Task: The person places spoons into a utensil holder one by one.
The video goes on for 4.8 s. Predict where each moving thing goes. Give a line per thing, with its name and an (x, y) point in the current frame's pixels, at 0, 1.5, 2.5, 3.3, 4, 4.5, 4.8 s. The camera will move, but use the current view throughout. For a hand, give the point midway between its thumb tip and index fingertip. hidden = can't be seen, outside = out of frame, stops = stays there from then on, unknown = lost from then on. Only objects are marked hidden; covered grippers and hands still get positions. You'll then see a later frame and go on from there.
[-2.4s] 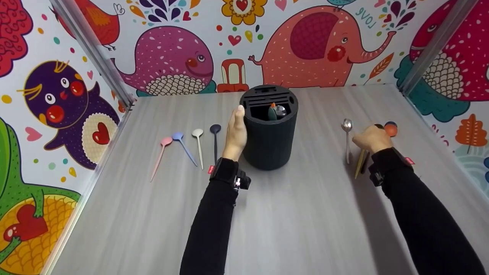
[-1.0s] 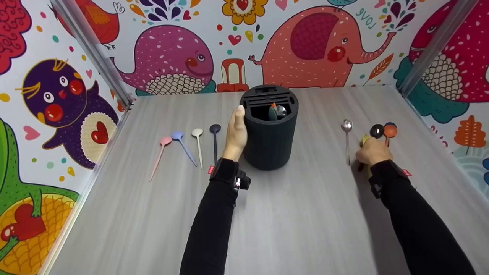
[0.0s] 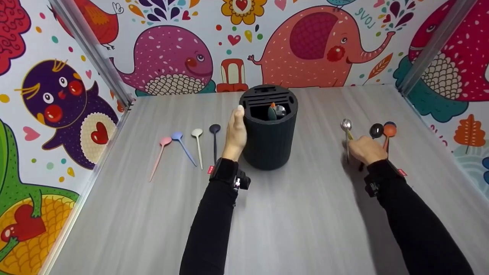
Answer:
yellow spoon: (351, 137) (337, 87) (320, 59) (304, 66) (289, 92) (281, 107) (281, 107)
right hand: (352, 149) (329, 101) (311, 75) (294, 79) (280, 84) (290, 84) (304, 87)

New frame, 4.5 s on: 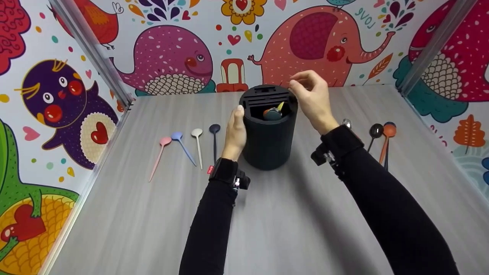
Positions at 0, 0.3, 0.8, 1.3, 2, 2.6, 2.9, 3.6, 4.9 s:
right hand: (290, 84) (304, 87) (324, 95) (345, 118) (365, 129) (366, 141) (365, 147) (372, 156) unknown

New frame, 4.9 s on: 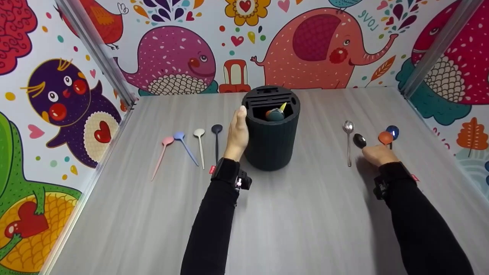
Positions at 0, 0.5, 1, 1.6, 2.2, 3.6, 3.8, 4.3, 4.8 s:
black spoon: hidden (358, 142) (347, 122) (337, 95) (337, 77) (302, 73) (300, 77) (298, 88) (292, 95)

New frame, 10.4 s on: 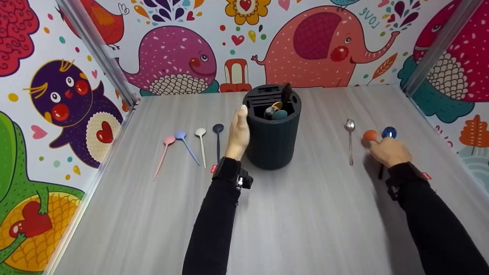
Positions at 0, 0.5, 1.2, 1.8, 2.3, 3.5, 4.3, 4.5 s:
orange spoon: (376, 142) (361, 134) (349, 120) (342, 108) (330, 88) (319, 65) (309, 68) (307, 71)
right hand: (375, 153) (362, 144) (345, 130) (336, 116) (324, 98) (308, 77) (299, 78) (296, 81)

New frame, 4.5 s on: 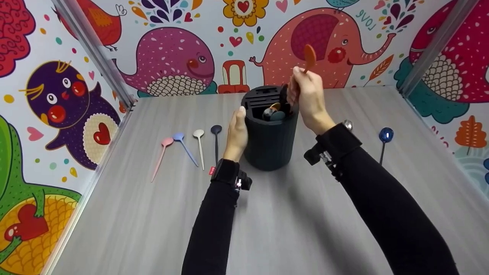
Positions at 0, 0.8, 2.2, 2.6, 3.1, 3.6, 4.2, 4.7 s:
orange spoon: (305, 72) (292, 104) stops
right hand: (294, 82) (285, 82) (330, 81) (355, 95) (373, 110) (381, 128) (377, 148) (375, 162)

